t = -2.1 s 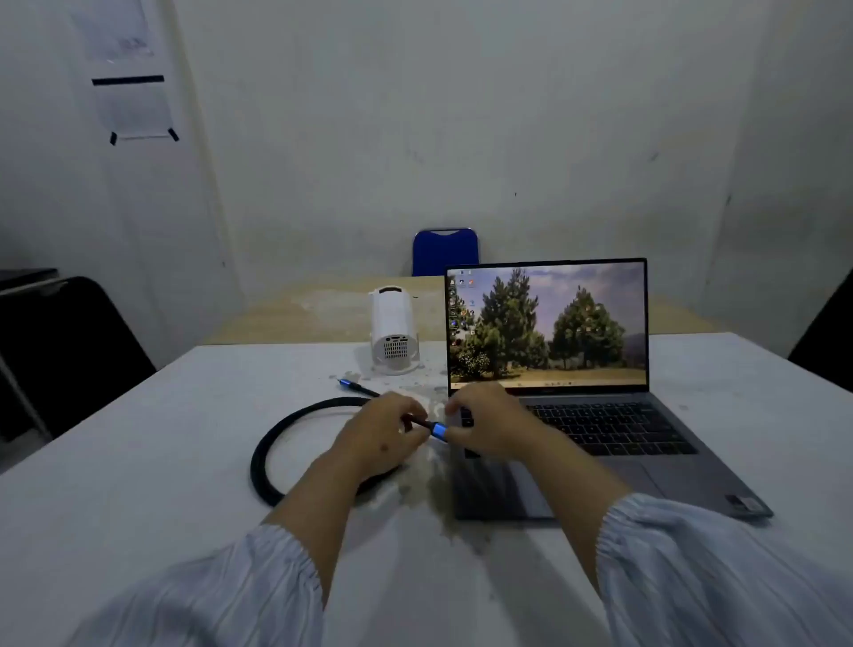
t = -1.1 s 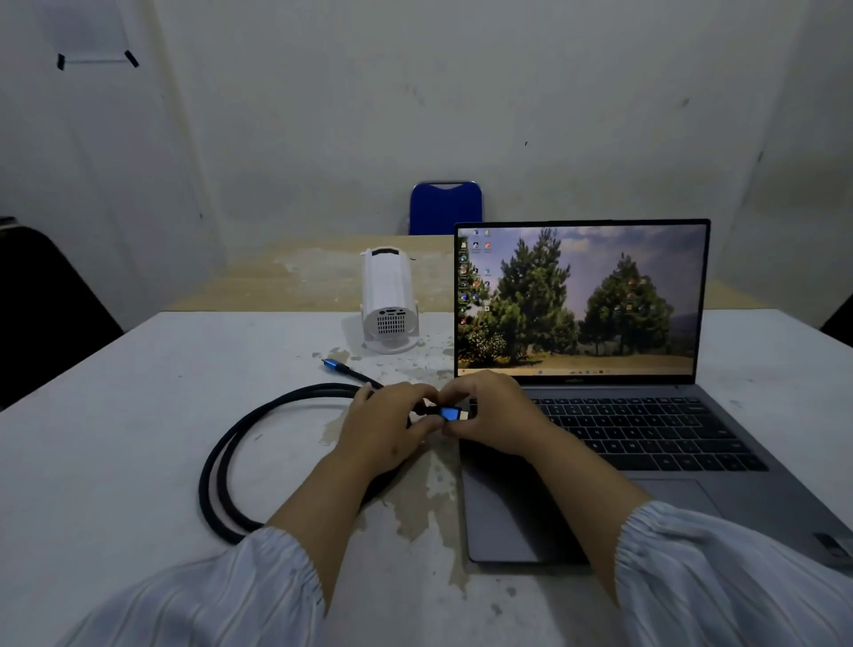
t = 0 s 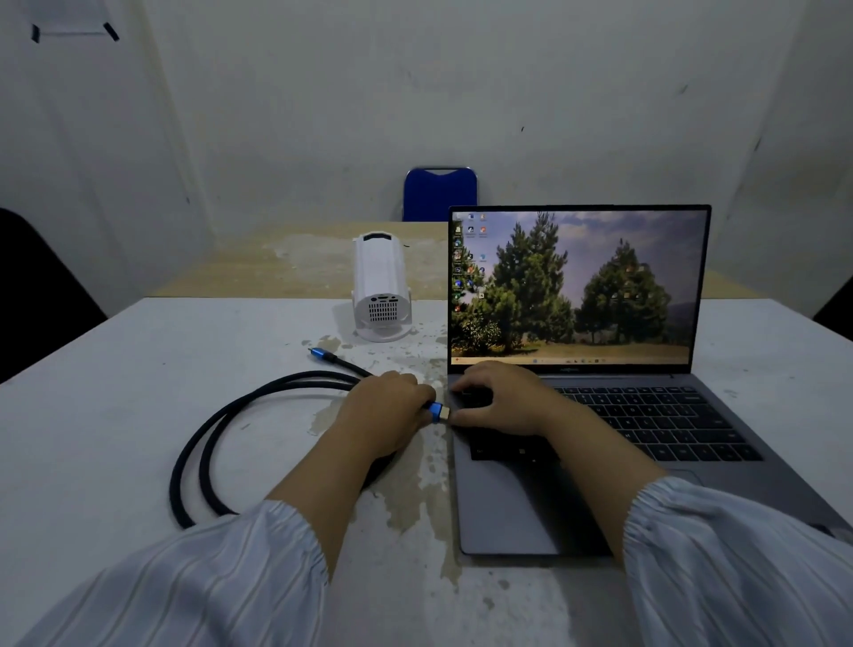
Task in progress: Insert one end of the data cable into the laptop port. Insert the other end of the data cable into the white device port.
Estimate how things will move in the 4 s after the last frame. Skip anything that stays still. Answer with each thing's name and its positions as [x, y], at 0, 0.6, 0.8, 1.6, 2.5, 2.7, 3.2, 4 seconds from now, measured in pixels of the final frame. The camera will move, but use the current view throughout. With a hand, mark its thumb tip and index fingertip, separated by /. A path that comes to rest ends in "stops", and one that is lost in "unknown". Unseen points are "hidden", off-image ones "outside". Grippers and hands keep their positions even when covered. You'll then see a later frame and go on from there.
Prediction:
black data cable with blue plugs: [313, 382] [312, 393] [312, 391] [311, 401] [311, 396] [312, 396] [296, 398] [361, 406]
left hand: [429, 404]/[425, 396] [433, 399]/[434, 389] [435, 409]/[433, 395] [439, 406]/[434, 393] [445, 411]/[441, 390] [447, 409]/[441, 390] [406, 379]/[399, 382] [350, 349]/[347, 345]
right hand: [445, 414]/[446, 386] [456, 409]/[446, 384] [457, 408]/[445, 383] [461, 409]/[446, 383] [456, 393]/[447, 392] [457, 394]/[464, 404] [421, 379]/[433, 377] [380, 360]/[397, 361]

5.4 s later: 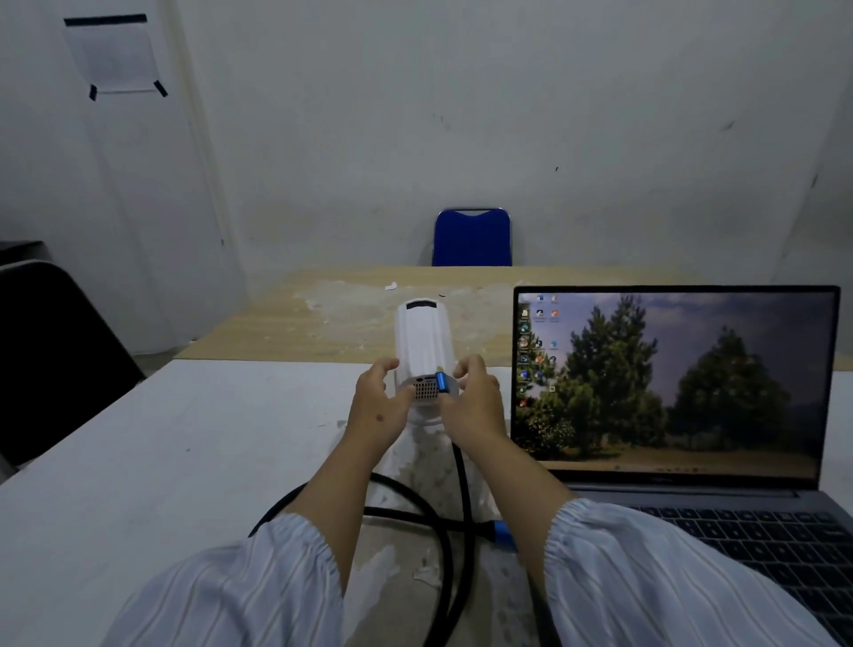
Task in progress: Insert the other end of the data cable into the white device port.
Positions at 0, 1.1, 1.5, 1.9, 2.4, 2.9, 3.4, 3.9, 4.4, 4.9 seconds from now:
small white projector: [424, 355] [427, 353] [427, 351] [427, 348] [395, 363] stops
left hand: [411, 378]/[398, 357] [398, 356]/[401, 353] [409, 363]/[397, 355] [427, 359]/[404, 351] [378, 362]/[374, 358] [384, 364]/[357, 341] [387, 361]/[361, 341] stops
right hand: [449, 389]/[450, 377] [404, 422]/[410, 423] [437, 396]/[441, 391] [439, 390]/[441, 388] [414, 389]/[419, 382] [418, 372]/[412, 399] [406, 394]/[414, 396] [424, 408]/[439, 419] [419, 397]/[435, 412] [417, 396]/[430, 413]

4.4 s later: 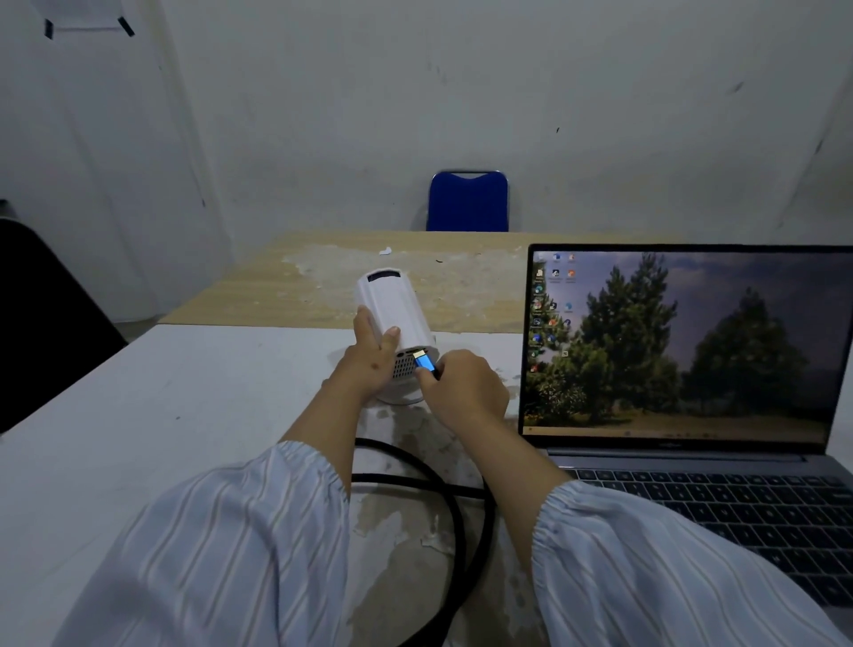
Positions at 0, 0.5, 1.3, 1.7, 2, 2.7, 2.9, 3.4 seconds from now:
small white projector: [397, 327] [397, 326] [398, 325] [397, 324] [395, 322] [409, 319] [414, 318] [415, 316]
left hand: [393, 326]/[361, 305] [395, 326]/[360, 306] [397, 328]/[363, 308] [398, 330]/[363, 308] [399, 329]/[365, 304] [394, 326]/[370, 301] [393, 328]/[389, 321] [402, 332]/[387, 307]
right hand: [423, 363]/[439, 378] [421, 362]/[433, 380] [415, 360]/[426, 378] [411, 358]/[424, 373] [409, 350]/[436, 356] [408, 353]/[413, 343] [411, 353]/[417, 346] [418, 364]/[418, 353]

